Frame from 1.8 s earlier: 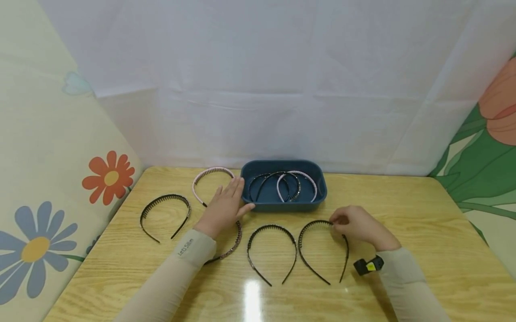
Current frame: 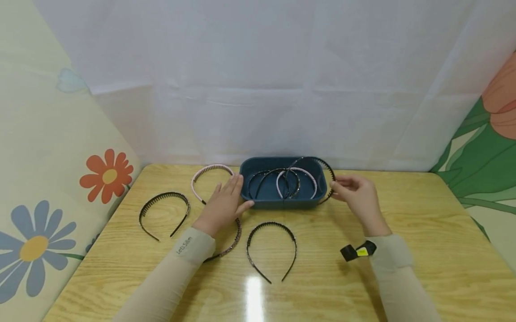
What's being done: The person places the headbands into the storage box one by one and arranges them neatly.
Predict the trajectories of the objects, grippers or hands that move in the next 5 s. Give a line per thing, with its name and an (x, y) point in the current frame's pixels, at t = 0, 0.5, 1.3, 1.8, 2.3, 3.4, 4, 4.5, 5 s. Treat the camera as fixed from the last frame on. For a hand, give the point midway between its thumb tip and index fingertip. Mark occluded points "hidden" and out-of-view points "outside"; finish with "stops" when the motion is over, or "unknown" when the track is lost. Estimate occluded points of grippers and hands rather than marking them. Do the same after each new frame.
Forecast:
black toothed headband: (310, 182) (309, 171) (300, 177) (294, 183) stops
right hand: (314, 179) (311, 174) (301, 176) (298, 177) (298, 175) (285, 193) (277, 220) (274, 230) (273, 232)

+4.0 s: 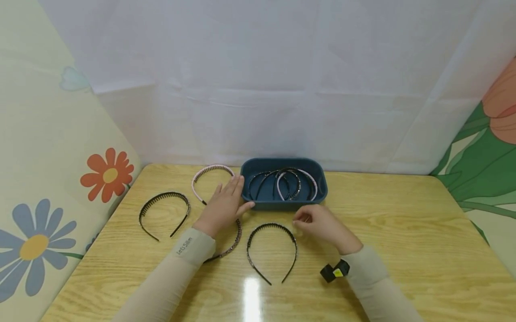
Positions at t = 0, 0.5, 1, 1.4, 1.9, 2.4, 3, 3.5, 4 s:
black headband with silver accents: (272, 250) (272, 250) (272, 251) (273, 251) (277, 251) (280, 242) (284, 224) (286, 208) (288, 192)
right hand: (277, 221) (274, 231) (273, 233) (274, 232) (274, 230) (280, 222) (287, 207) (290, 198) (293, 188)

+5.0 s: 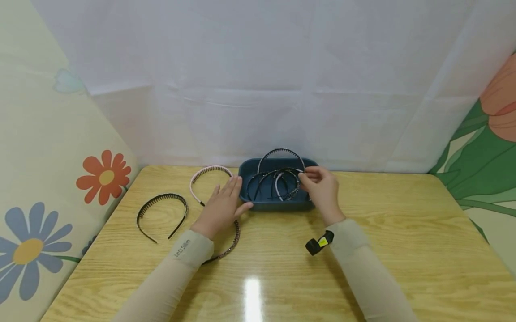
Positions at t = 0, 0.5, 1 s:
black headband with silver accents: (281, 173) (274, 177) (272, 180)
right hand: (284, 172) (276, 175) (273, 177)

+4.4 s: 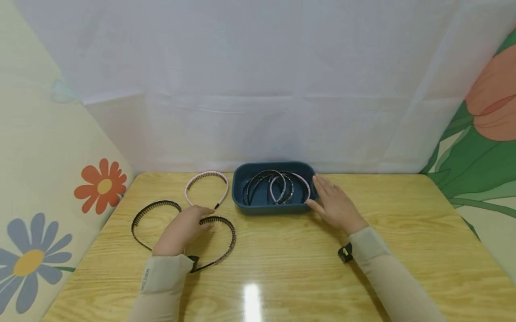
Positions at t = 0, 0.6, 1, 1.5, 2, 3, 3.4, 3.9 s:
black headband with pink accents: (211, 242) (212, 242) (213, 243) (214, 240) (229, 241) (243, 236) (249, 225) (258, 209)
left hand: (200, 217) (192, 218) (191, 220) (191, 216) (200, 221) (209, 216) (212, 210) (219, 198)

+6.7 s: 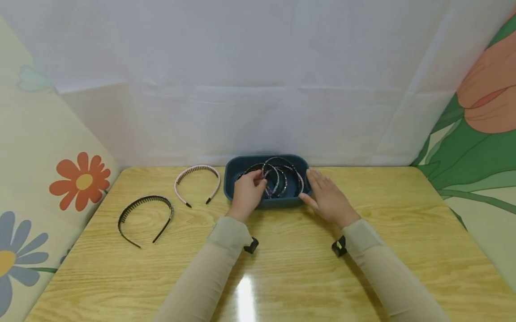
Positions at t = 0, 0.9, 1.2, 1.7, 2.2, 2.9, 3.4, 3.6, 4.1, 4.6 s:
left hand: (247, 174) (244, 178) (228, 178) (192, 176) (165, 177) (124, 193) (109, 204) (108, 206) (108, 218) (103, 218)

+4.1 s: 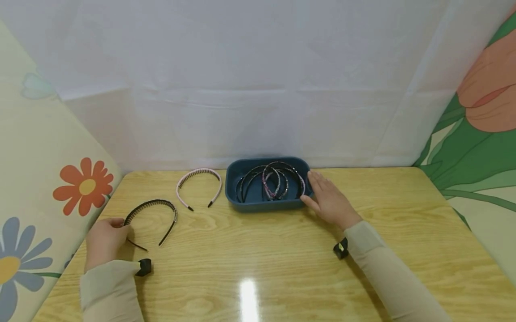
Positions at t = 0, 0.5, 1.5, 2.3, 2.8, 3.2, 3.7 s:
black toothed headband: (150, 224) (149, 225) (154, 211) (179, 193) (200, 190) (214, 188) (229, 185)
left hand: (111, 222) (106, 222) (115, 209) (143, 193) (163, 189) (176, 187) (191, 188)

